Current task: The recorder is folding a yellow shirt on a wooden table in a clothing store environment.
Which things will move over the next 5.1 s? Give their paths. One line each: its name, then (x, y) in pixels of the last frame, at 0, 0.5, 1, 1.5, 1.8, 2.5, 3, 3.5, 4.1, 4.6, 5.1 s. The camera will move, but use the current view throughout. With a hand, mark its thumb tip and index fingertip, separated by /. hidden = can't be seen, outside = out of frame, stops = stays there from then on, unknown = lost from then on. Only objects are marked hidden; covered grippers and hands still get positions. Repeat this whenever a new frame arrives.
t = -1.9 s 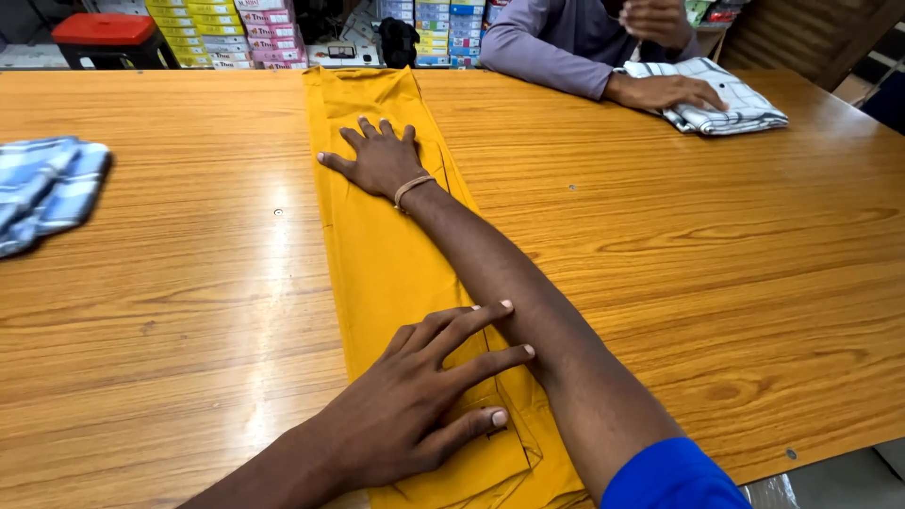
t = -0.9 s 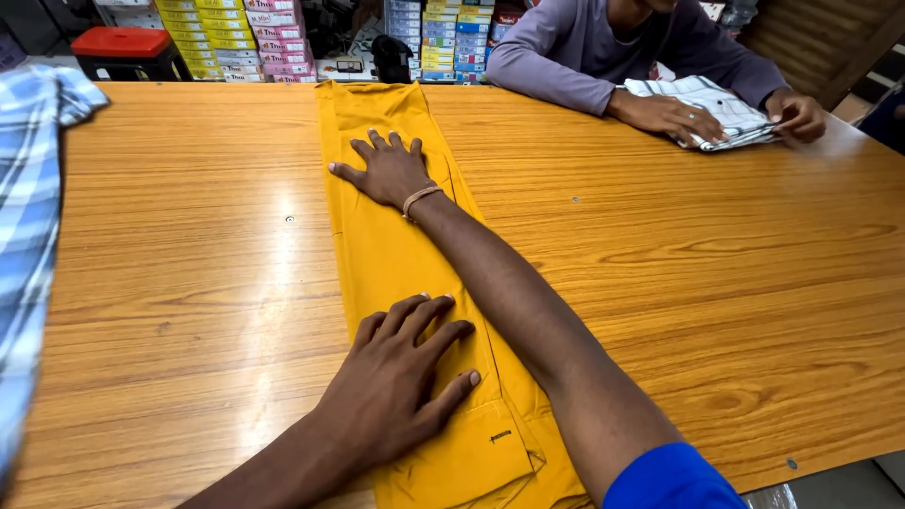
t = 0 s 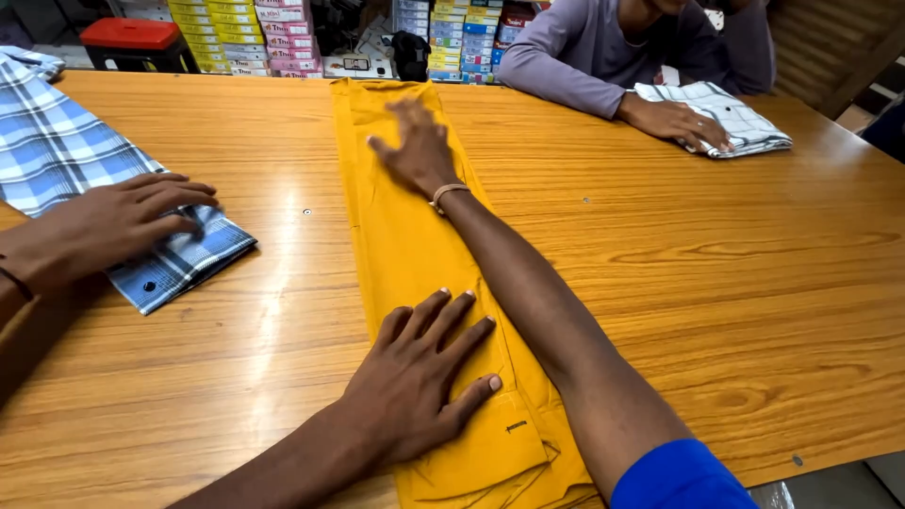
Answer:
left hand: (490, 382)/(480, 319) (508, 409)/(486, 319) (508, 405)/(504, 324) (512, 395)/(506, 318) (519, 408)/(511, 330) (516, 401)/(508, 324) (512, 404)/(508, 327) (513, 410)/(510, 331) (525, 476)/(590, 453) (513, 418)/(512, 325) (528, 484)/(590, 453)
right hand: (371, 142)/(393, 102) (353, 167)/(360, 131) (342, 177)/(361, 132) (344, 165)/(363, 124) (358, 217)/(381, 201) (355, 185)/(369, 141) (358, 172)/(375, 133) (367, 161)/(377, 150) (362, 165)/(375, 137) (361, 168)/(375, 142) (363, 172)/(376, 144)

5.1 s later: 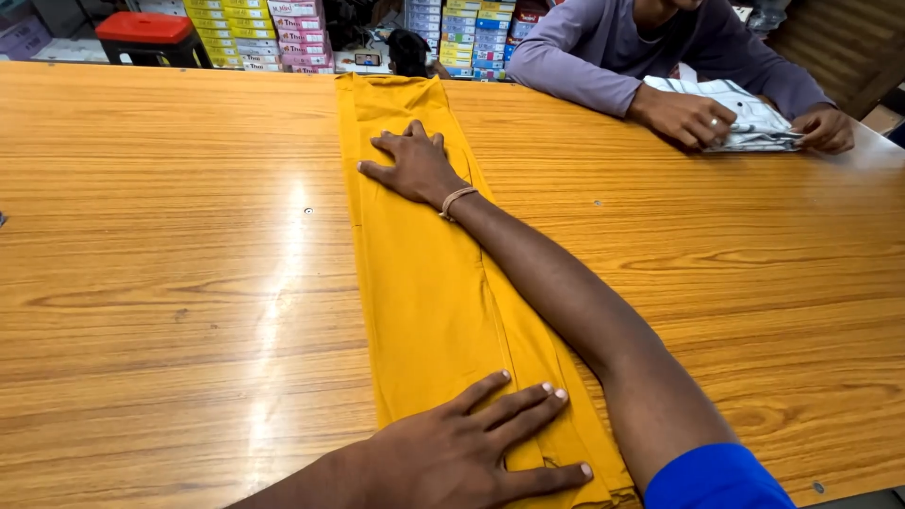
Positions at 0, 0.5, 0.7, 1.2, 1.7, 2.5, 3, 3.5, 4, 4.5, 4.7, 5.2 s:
yellow shirt: (438, 276) (438, 276) (438, 276) (438, 276) (438, 276) (438, 276) (438, 276) (459, 260) (424, 245) (438, 227) (429, 224) (432, 217)
left hand: (520, 502)/(586, 471) (520, 504)/(584, 456) (521, 502)/(578, 451) (530, 504)/(561, 441) (522, 481)/(559, 423) outside/(565, 453) outside/(571, 446) (465, 332)/(476, 328) (327, 180)/(399, 211) (403, 260)/(405, 249) (383, 245)/(396, 235) (381, 248)/(328, 208)
right hand: (362, 171)/(376, 142) (360, 170)/(376, 144) (361, 171)/(376, 143) (359, 170)/(374, 143) (360, 168)/(375, 142) (365, 184)/(364, 147) (449, 334)/(418, 285) (533, 251)/(466, 267) (496, 284)/(471, 275) (538, 231)/(487, 224) (515, 266)/(503, 195) (502, 263)/(518, 191)

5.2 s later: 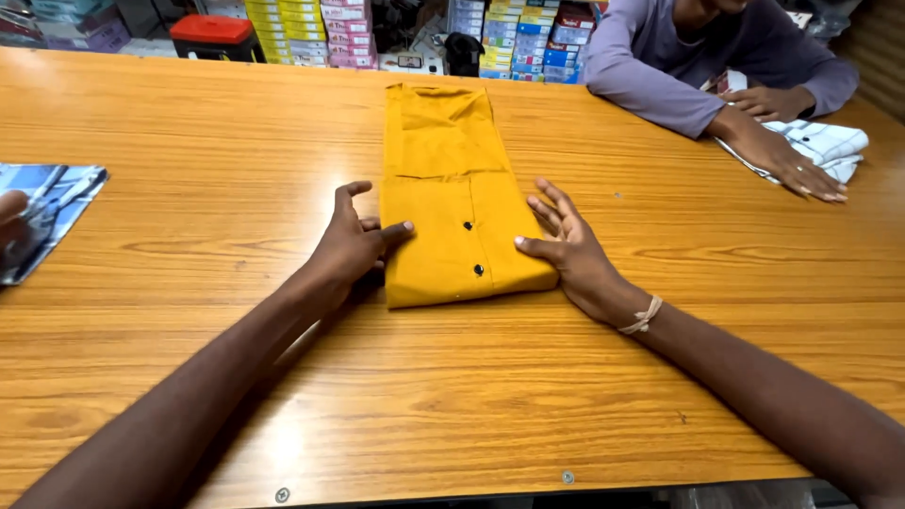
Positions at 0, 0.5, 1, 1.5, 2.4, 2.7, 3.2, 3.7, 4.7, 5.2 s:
yellow shirt: (455, 201) (449, 204) (449, 204) (449, 204) (449, 204) (449, 204) (449, 204) (449, 204) (432, 205) (429, 203)
left hand: (408, 225)/(364, 191) (416, 245)/(399, 218) (470, 324)/(455, 245) (430, 272)/(449, 249) (352, 172)/(347, 193) (308, 163)/(243, 113) (466, 332)/(476, 251) (462, 335)/(475, 257) (460, 327)/(462, 270) (429, 310)/(427, 301)
right hand: (517, 245)/(537, 181) (514, 255)/(516, 207) (476, 321)/(475, 246) (483, 310)/(484, 250) (482, 311)/(479, 250) (480, 309)/(480, 247) (480, 316)/(487, 247) (479, 317)/(484, 249) (486, 308)/(475, 264) (501, 313)/(478, 265)

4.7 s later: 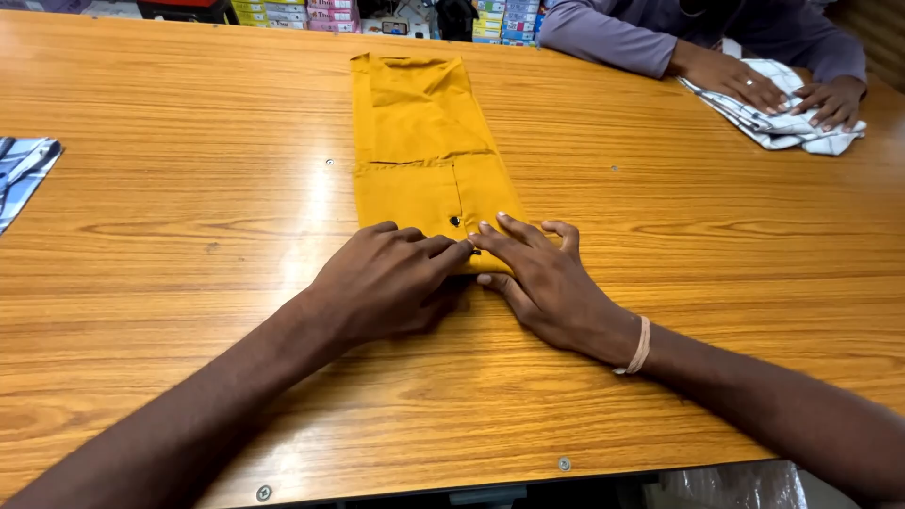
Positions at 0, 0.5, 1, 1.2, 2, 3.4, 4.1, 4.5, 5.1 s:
yellow shirt: (430, 171) (429, 168) (424, 173) (428, 176) (430, 193) stops
left hand: (458, 304)/(462, 243) (425, 285)/(423, 275) (428, 290)/(435, 269) (461, 302)/(469, 243) (468, 311)/(470, 242) (482, 298)/(459, 223) (482, 303)/(453, 220) stops
right hand: (486, 283)/(474, 237) (501, 289)/(478, 237) (495, 296)/(488, 236) (493, 302)/(486, 239) (519, 264)/(501, 204) (482, 270)/(481, 205) (480, 278)/(485, 219) stops

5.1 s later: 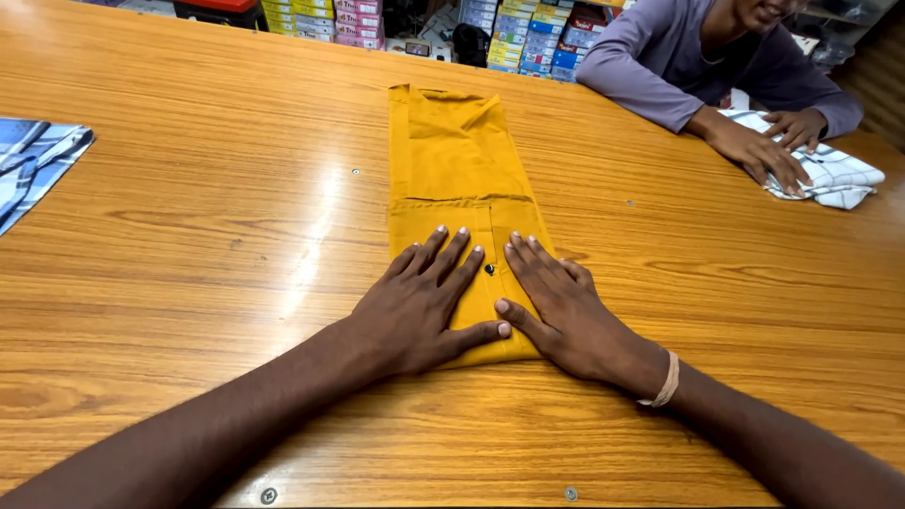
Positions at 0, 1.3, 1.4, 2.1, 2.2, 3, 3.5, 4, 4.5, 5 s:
left hand: (504, 333)/(474, 246) (501, 333)/(474, 248) (502, 333)/(472, 251) (495, 332)/(470, 253) (495, 332)/(473, 254) (492, 321)/(470, 241) (513, 359)/(495, 261) (508, 336)/(483, 249) (471, 296)/(437, 225) (508, 348)/(495, 252)
right hand: (503, 306)/(512, 246) (505, 309)/(518, 246) (508, 305)/(520, 244) (504, 308)/(511, 247) (501, 303)/(508, 245) (503, 305)/(502, 245) (501, 299)/(506, 243) (502, 301)/(507, 242) (515, 291)/(527, 238) (493, 319)/(502, 244)

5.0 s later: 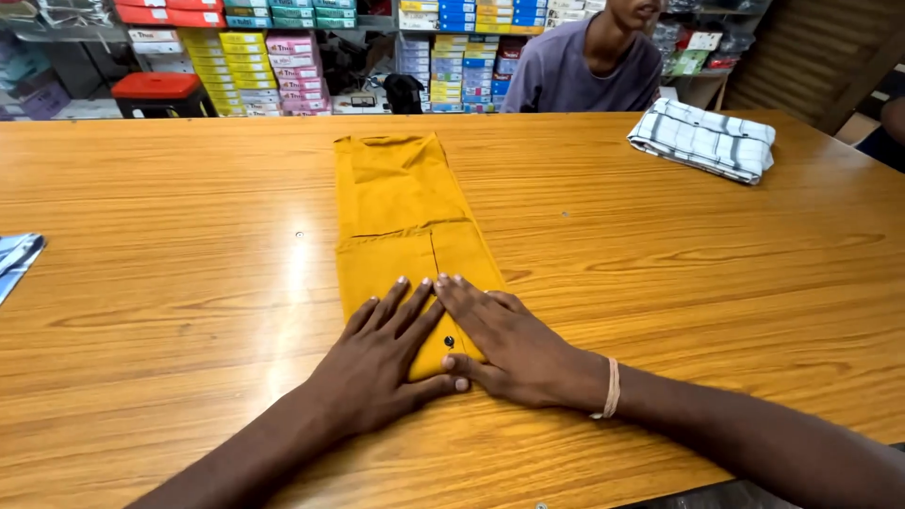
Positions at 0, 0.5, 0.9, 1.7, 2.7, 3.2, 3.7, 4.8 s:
yellow shirt: (412, 250) (412, 250) (412, 250) (405, 241) (405, 243) (397, 246) (387, 245) (395, 240)
left hand: (464, 385)/(439, 292) (420, 339)/(399, 285) (446, 381)/(424, 293) (446, 358)/(428, 324) (439, 350)/(435, 319) (435, 354)/(426, 330) (424, 353)/(419, 327) (434, 346)/(432, 315)
right hand: (446, 358)/(445, 282) (458, 346)/(454, 285) (449, 365)/(450, 280) (467, 343)/(441, 307) (460, 353)/(439, 313) (462, 354)/(437, 306) (458, 352)/(430, 309) (465, 349)/(437, 307)

